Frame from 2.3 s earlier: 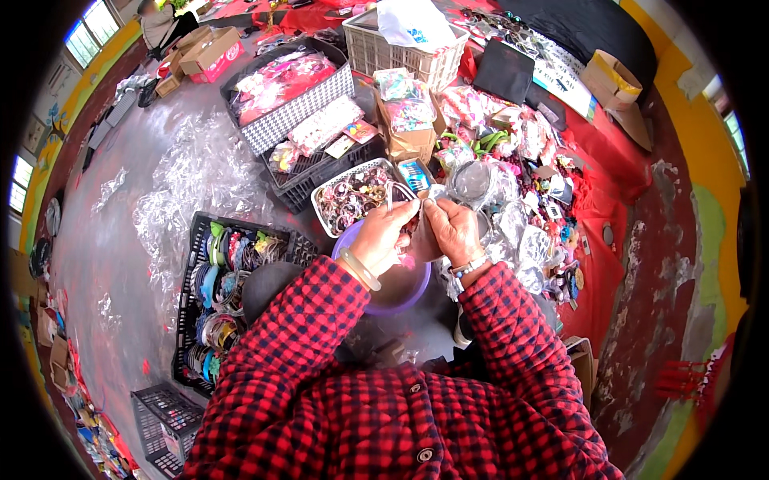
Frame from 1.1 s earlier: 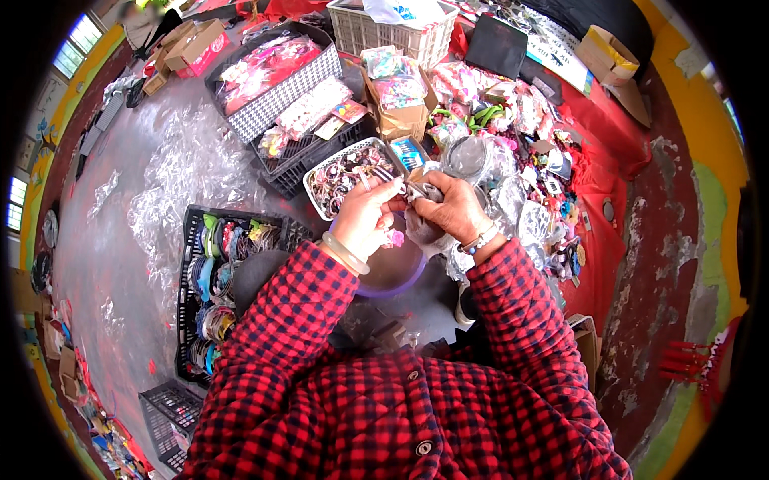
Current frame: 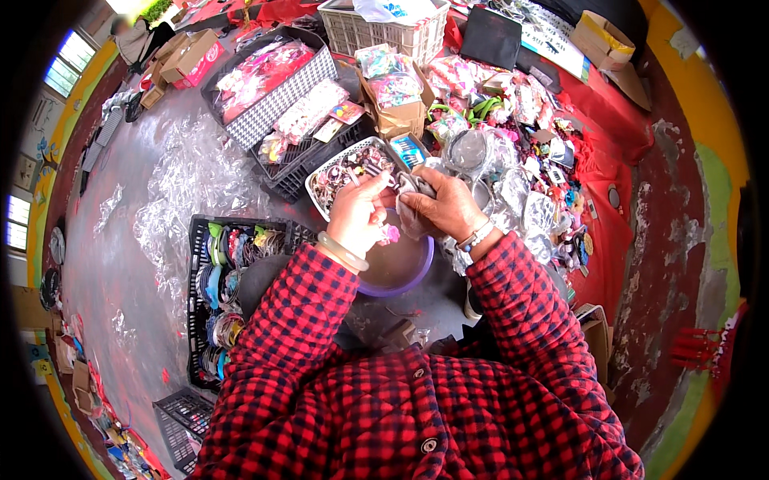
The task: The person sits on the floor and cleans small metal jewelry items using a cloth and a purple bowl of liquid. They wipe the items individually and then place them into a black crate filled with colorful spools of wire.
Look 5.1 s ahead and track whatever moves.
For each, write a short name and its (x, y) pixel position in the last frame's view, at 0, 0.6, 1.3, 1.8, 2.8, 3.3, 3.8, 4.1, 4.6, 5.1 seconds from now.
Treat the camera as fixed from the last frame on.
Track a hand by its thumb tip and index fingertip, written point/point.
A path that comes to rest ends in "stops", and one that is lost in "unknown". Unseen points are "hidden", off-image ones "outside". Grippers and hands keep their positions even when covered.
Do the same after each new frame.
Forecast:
grey cleaning cloth: (413, 210) (418, 223) (441, 186) (440, 199) (425, 220) (444, 192) (428, 168) (416, 180) (411, 194) (411, 177)
black-and-white decorated headband: (401, 182) (390, 178) (222, 185) (213, 286) hidden hidden hidden hidden hidden hidden
pink flower headband: (390, 233) (389, 231) (238, 237) (247, 236) (269, 234) (373, 182) (380, 209) (387, 210) (395, 214) (391, 201)
left hand: (379, 172)/(386, 177) (367, 159)/(381, 165) (214, 185)/(223, 182) (230, 292)/(224, 293) (241, 211)/(250, 186) (372, 187)/(380, 184) (380, 208)/(389, 195) (391, 211)/(396, 193) (396, 224)/(403, 179) (394, 213)/(377, 169)
right hand: (409, 197)/(412, 176) (408, 205)/(402, 195) (435, 166)/(431, 166) (433, 176)/(436, 175) (431, 173)/(422, 177) (466, 148)/(449, 147) (449, 167)/(443, 152) (434, 169)/(423, 160) (402, 209)/(395, 196) (407, 194)/(400, 181)

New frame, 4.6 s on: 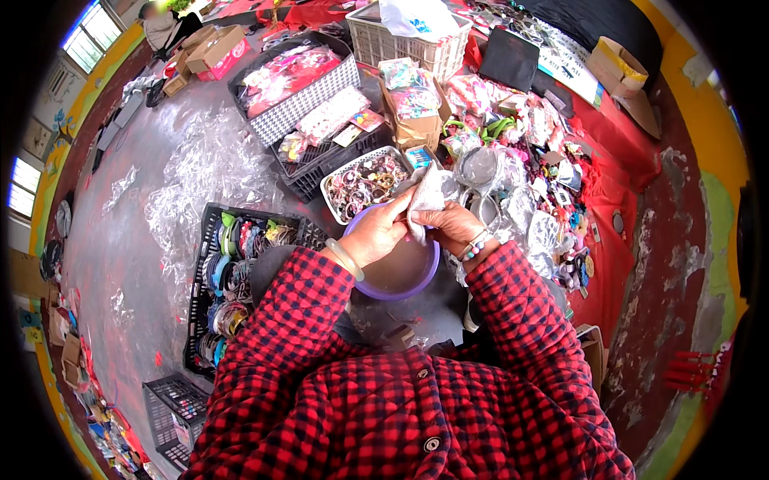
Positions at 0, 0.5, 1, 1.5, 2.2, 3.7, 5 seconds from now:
grey cleaning cloth: (427, 199) (427, 183) (449, 176) (435, 179) (438, 179) (442, 173) (430, 188)
pink flower headband: (410, 216) (407, 204) (425, 208) (408, 202) (419, 201) (431, 203) (412, 206)
left hand: (410, 225)/(421, 184) (409, 215)/(397, 173) (417, 220)/(421, 185) (405, 208)/(404, 198) (416, 214)/(414, 209) (419, 222)/(416, 223) (412, 212)/(412, 214)
right hand: (417, 212)/(411, 200) (423, 198)/(417, 186) (453, 178)/(446, 168) (427, 194)/(427, 183) (447, 180)/(438, 172) (464, 169)/(446, 161) (431, 192)/(423, 190)

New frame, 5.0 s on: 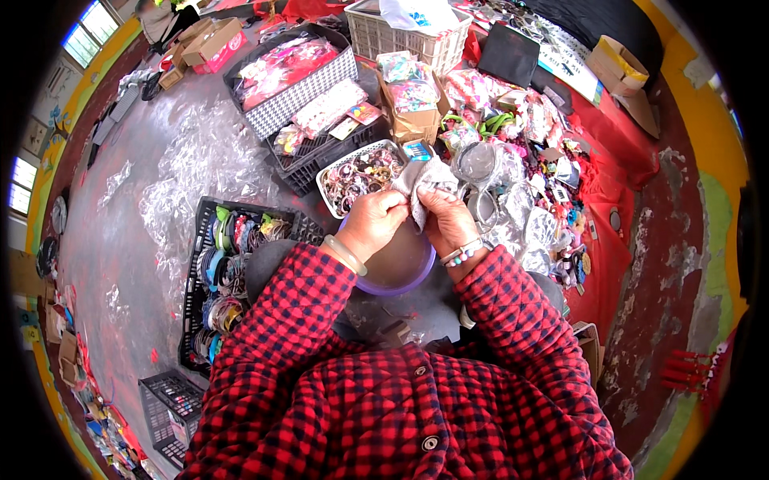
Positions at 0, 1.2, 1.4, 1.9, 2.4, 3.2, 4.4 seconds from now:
grey cleaning cloth: (427, 182) (389, 222) (391, 215) (411, 230) (424, 232) (428, 249) (474, 172)
pink flower headband: (408, 200) (387, 195) (388, 180) (406, 207) (409, 209) (413, 230) (387, 212)
left hand: (409, 207)/(408, 209) (342, 159)/(350, 166) (346, 160)/(350, 170) (406, 216)/(403, 204) (401, 215)/(401, 206) (407, 242)/(408, 248) (372, 225)/(374, 227)
right hand: (428, 187)/(420, 185) (415, 229)/(400, 212) (420, 212)/(410, 207) (429, 219)/(421, 212) (432, 216)/(420, 209) (426, 234)/(425, 235) (507, 151)/(491, 147)

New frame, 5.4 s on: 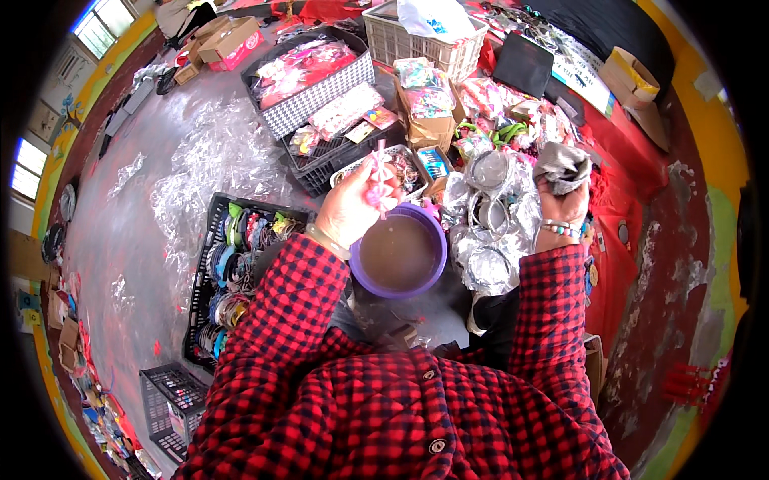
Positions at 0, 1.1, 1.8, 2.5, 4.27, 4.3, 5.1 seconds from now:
grey cleaning cloth: (562, 166) (393, 215) hidden hidden (397, 240) stops
pink flower headband: (382, 182) (394, 183) (374, 220) (380, 238) (319, 252) (315, 251) (303, 264)
left hand: (367, 157)/(389, 169) (359, 158)/(374, 160) (358, 170)/(372, 187) (369, 217)/(373, 234) (261, 240)/(291, 239) (257, 243)/(286, 240) (249, 247)/(258, 246)
right hand: (588, 166)/(575, 150) (398, 219)/(409, 218) (409, 243)/(398, 229) (423, 233)/(408, 217) (361, 256)/(351, 249) (359, 255)/(347, 248) (327, 191)/(321, 178)

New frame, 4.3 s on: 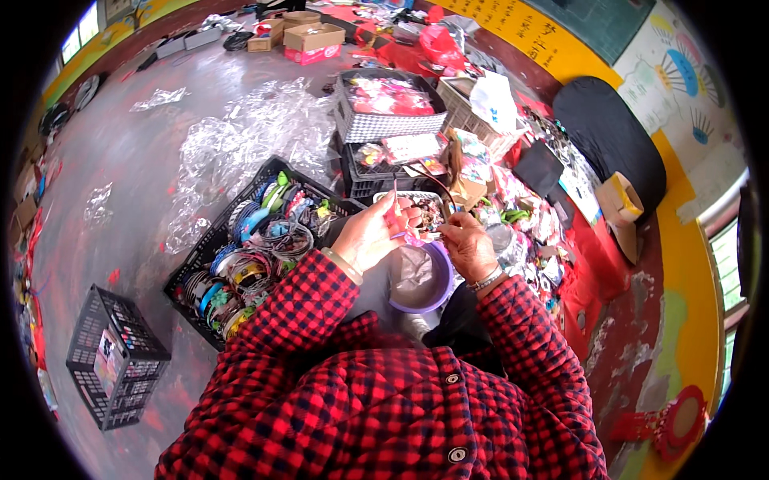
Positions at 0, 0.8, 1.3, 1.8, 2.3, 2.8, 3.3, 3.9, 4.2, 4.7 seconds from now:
pink flower headband: (424, 222) (398, 232) (367, 271) (385, 202) (324, 194) (286, 203) (319, 171) (241, 207) (234, 233) (233, 259)
black crate of colorful headbands: (264, 250) (264, 250) (264, 250) (264, 250) (266, 263) (269, 263) (265, 239) (262, 233) stops
left hand: (390, 194)/(411, 204) (366, 197)/(375, 200) (322, 226)/(335, 231) (319, 210)/(342, 233) (171, 293)/(183, 292) (242, 357)/(252, 355) (234, 321)/(242, 317) (144, 317)/(149, 313) (219, 283)/(212, 254) (216, 290)/(210, 267)
right hand: (447, 239)/(441, 231) (426, 190)/(419, 181) (407, 234)/(390, 222) (443, 204)/(435, 202) (346, 200)/(350, 209) (328, 218)/(332, 227) (333, 197)/(334, 208) (278, 216)/(279, 225) (280, 221)/(281, 232) (259, 237)/(256, 237)

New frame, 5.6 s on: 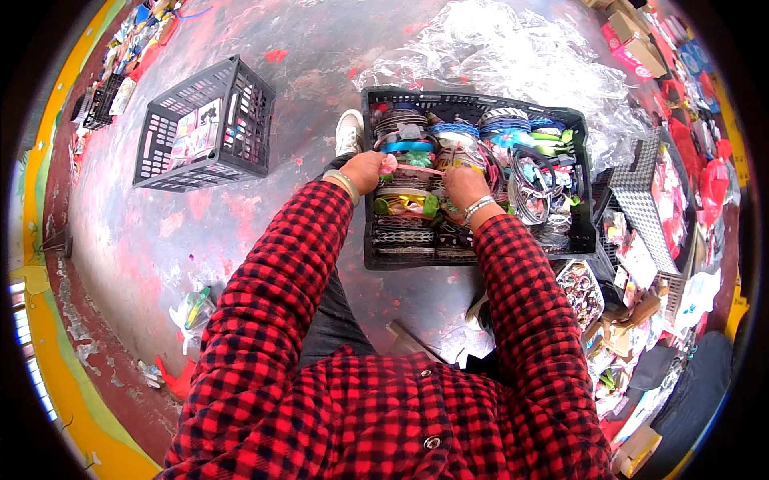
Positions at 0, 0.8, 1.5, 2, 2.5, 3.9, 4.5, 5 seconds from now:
right hand: (448, 178)/(454, 181) (447, 173)/(450, 176) (446, 175)/(449, 177) (451, 177)/(453, 178) (449, 178)/(449, 179) (446, 186)/(445, 188) stops

